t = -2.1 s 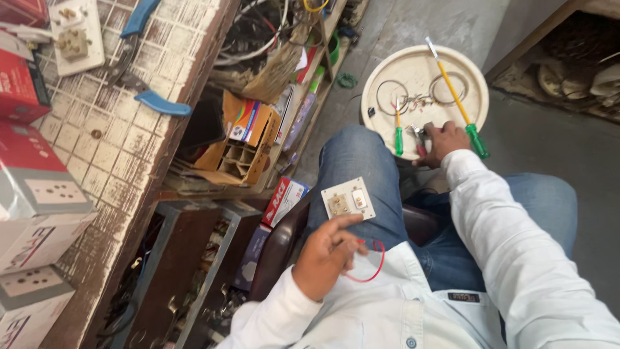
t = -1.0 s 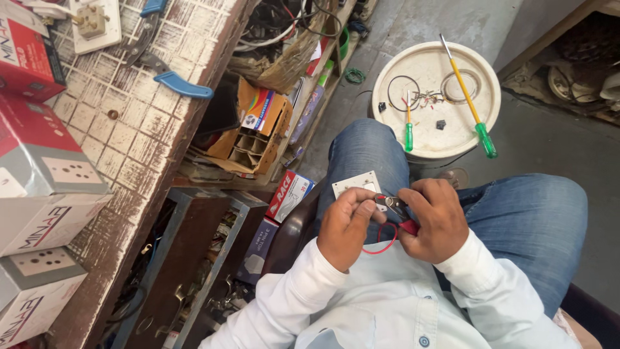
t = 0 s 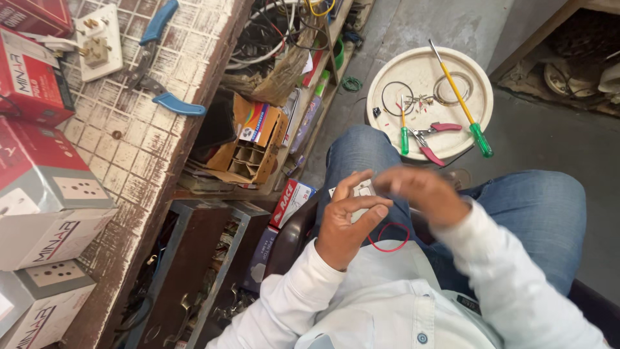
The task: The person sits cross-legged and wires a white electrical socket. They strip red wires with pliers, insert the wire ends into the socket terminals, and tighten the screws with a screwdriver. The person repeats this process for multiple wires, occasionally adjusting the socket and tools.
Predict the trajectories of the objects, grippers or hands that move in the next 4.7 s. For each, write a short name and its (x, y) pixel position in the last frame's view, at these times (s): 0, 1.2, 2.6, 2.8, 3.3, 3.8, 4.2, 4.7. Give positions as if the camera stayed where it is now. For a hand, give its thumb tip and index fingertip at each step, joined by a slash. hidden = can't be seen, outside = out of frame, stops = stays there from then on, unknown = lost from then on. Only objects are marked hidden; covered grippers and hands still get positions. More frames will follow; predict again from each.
red wire: (392, 249) (428, 186) (371, 207) (372, 208) (400, 165) (397, 160) (397, 164) (398, 181)
left hand: (382, 214)/(387, 203) (391, 240)/(395, 229) (355, 215)/(358, 204) (357, 214)/(355, 207) (357, 219)/(355, 204) (354, 216)/(354, 210) stops
right hand: (397, 187)/(383, 183) (398, 240)/(417, 237) (389, 207)/(377, 203) (386, 206)/(378, 203) (386, 206)/(377, 202) (388, 207)/(376, 202) (386, 208)/(375, 203) (373, 214)/(376, 210)

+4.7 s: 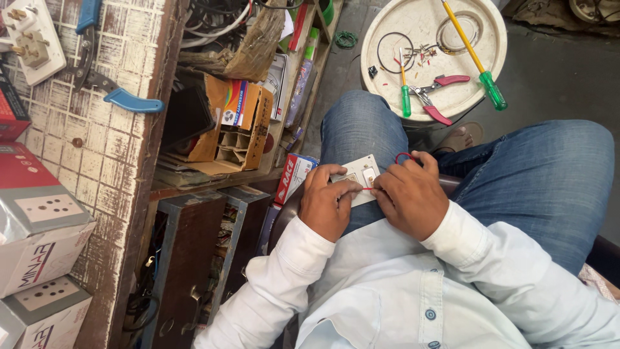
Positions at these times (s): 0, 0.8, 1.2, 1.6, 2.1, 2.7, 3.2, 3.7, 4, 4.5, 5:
white switch socket plate: (356, 181) (358, 182) (357, 182) (357, 184) (354, 188) (338, 153) (335, 155) (337, 154) stops
red wire: (400, 154) (402, 151) (398, 147) (399, 148) (402, 177) (392, 140) stops
small green-handled screwdriver: (404, 85) (404, 85) (404, 85) (404, 85) (400, 83) (398, 177) (376, 189) (376, 194) (377, 194) stops
left hand: (352, 194)/(359, 186) (360, 196)/(354, 190) (366, 201)/(352, 193) (355, 198)/(360, 189) (356, 200)/(357, 191) (354, 173)/(350, 161) stops
right hand: (376, 192)/(379, 188) (378, 193)/(379, 188) (376, 195)/(379, 189) (371, 201)/(377, 194) (396, 107)/(398, 101) (429, 187)/(423, 167) (413, 196)/(405, 181) (408, 203)/(404, 186) (404, 205)/(401, 187) (408, 209)/(404, 191) (409, 210)/(405, 190)

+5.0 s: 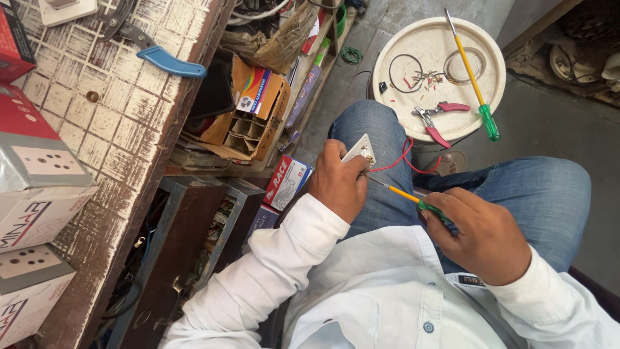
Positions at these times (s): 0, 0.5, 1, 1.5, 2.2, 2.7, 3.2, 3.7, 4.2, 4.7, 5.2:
white switch socket plate: (356, 156) (359, 155) (358, 155) (360, 156) (375, 174) (383, 183) (362, 192) stops
red wire: (405, 152) (407, 154) (408, 157) (409, 160) (400, 161) (402, 148) (401, 148) (392, 148) (394, 153) (395, 152) (420, 218)
red-handled cutting pliers: (434, 118) (434, 118) (434, 118) (434, 118) (434, 118) (442, 121) (455, 103) (407, 190) (398, 195) (434, 189) (466, 195)
left hand: (364, 177)/(365, 166) (364, 179)/(367, 168) (363, 178)/(366, 166) (360, 179)/(367, 167) (383, 187)/(365, 182) (384, 185)/(365, 174) (387, 165)/(376, 136) (380, 156)/(374, 161) (389, 164)/(373, 173) (385, 140)/(387, 126) (412, 167)/(410, 156)
right hand: (425, 218)/(424, 198) (425, 211)/(431, 196) (419, 215)/(423, 200) (414, 208)/(421, 205) (424, 198)/(423, 193) (438, 154)/(436, 107) (436, 129)/(462, 93) (427, 215)/(394, 193) (411, 219)/(390, 185) (443, 212)/(425, 166) (459, 218)/(460, 157)

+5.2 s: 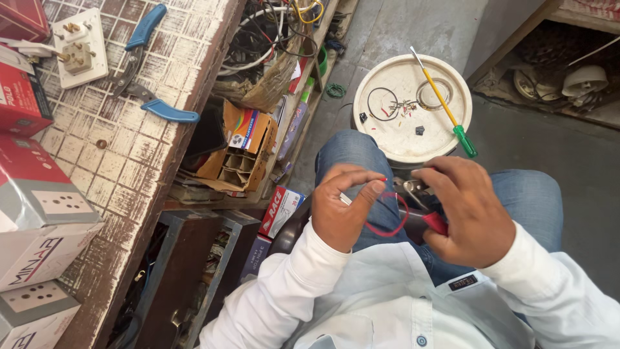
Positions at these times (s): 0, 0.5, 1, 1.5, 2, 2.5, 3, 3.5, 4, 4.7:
red wire: (392, 232) (390, 252) (376, 181) (383, 184) (365, 197) (375, 210) (382, 220) (419, 240) (408, 232) (415, 178)
red-handled cutting pliers: (424, 207) (420, 202) (403, 204) (424, 183) (421, 189) (406, 148) (411, 142) stops
left hand: (380, 186)/(378, 176) (385, 196)/(390, 185) (399, 200)/(367, 206) (394, 197)/(355, 206) (365, 194)/(364, 172) (375, 187)/(377, 180) (377, 189)/(378, 185) (383, 188)/(381, 187) (411, 205)/(410, 198) (402, 207)/(400, 202)
right hand: (429, 229)/(421, 173) (423, 222)/(414, 175) (411, 231)/(395, 190) (426, 228)/(397, 182) (421, 213)/(425, 167) (396, 158)/(411, 128) (387, 199)/(384, 187) (411, 193)/(404, 190) (414, 191)/(410, 187) (428, 192)/(425, 187)

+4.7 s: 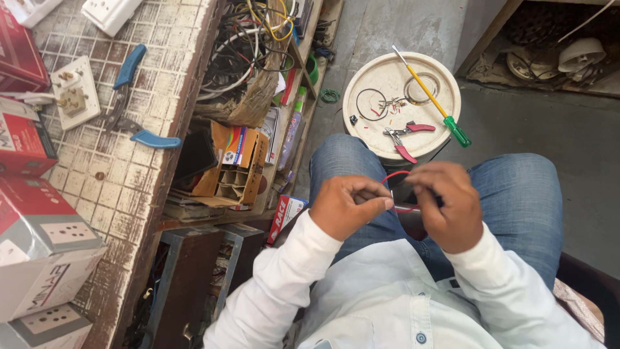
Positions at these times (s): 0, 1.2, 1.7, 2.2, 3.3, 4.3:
white switch socket plate: (337, 217) (337, 217) (337, 217) (322, 221) (339, 212) (338, 215)
red wire: (399, 174) (412, 169) (391, 185) (367, 191) (372, 185) (356, 204)
left hand: (389, 203)/(388, 198) (362, 225)/(370, 211) (348, 226)/(351, 227) (327, 241)/(319, 223) (337, 232)/(331, 220) (342, 231)/(332, 229)
right hand: (413, 186)/(410, 181) (383, 219)/(388, 214) (367, 231)/(364, 226) (351, 228)/(343, 225) (358, 223)/(351, 216) (361, 226)/(354, 220)

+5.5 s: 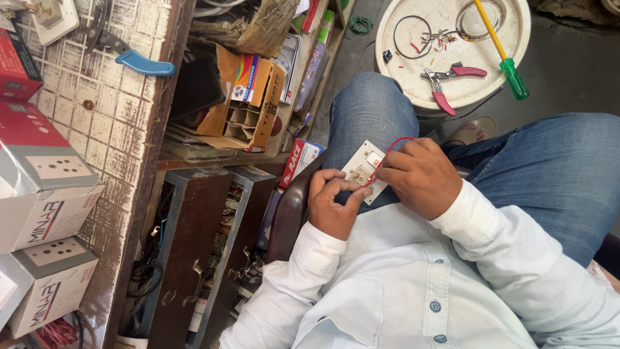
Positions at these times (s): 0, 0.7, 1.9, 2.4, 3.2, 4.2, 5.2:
white switch socket plate: (364, 172) (366, 173) (371, 177) (376, 183) (373, 180) (372, 185) (371, 188)
red wire: (400, 140) (398, 145) (401, 170) (402, 191) (397, 198) (393, 201) (396, 208)
left hand: (369, 192)/(357, 187) (366, 194)/(357, 187) (369, 163)/(367, 144) (384, 165)/(378, 167) (369, 173)/(378, 163) (372, 178)/(373, 166) (377, 188)/(376, 170)
right hand: (389, 181)/(381, 175) (383, 186)/(382, 181) (414, 153)/(413, 144) (399, 166)/(394, 153) (395, 161)/(397, 159) (395, 168)/(394, 165) (398, 178)/(392, 174)

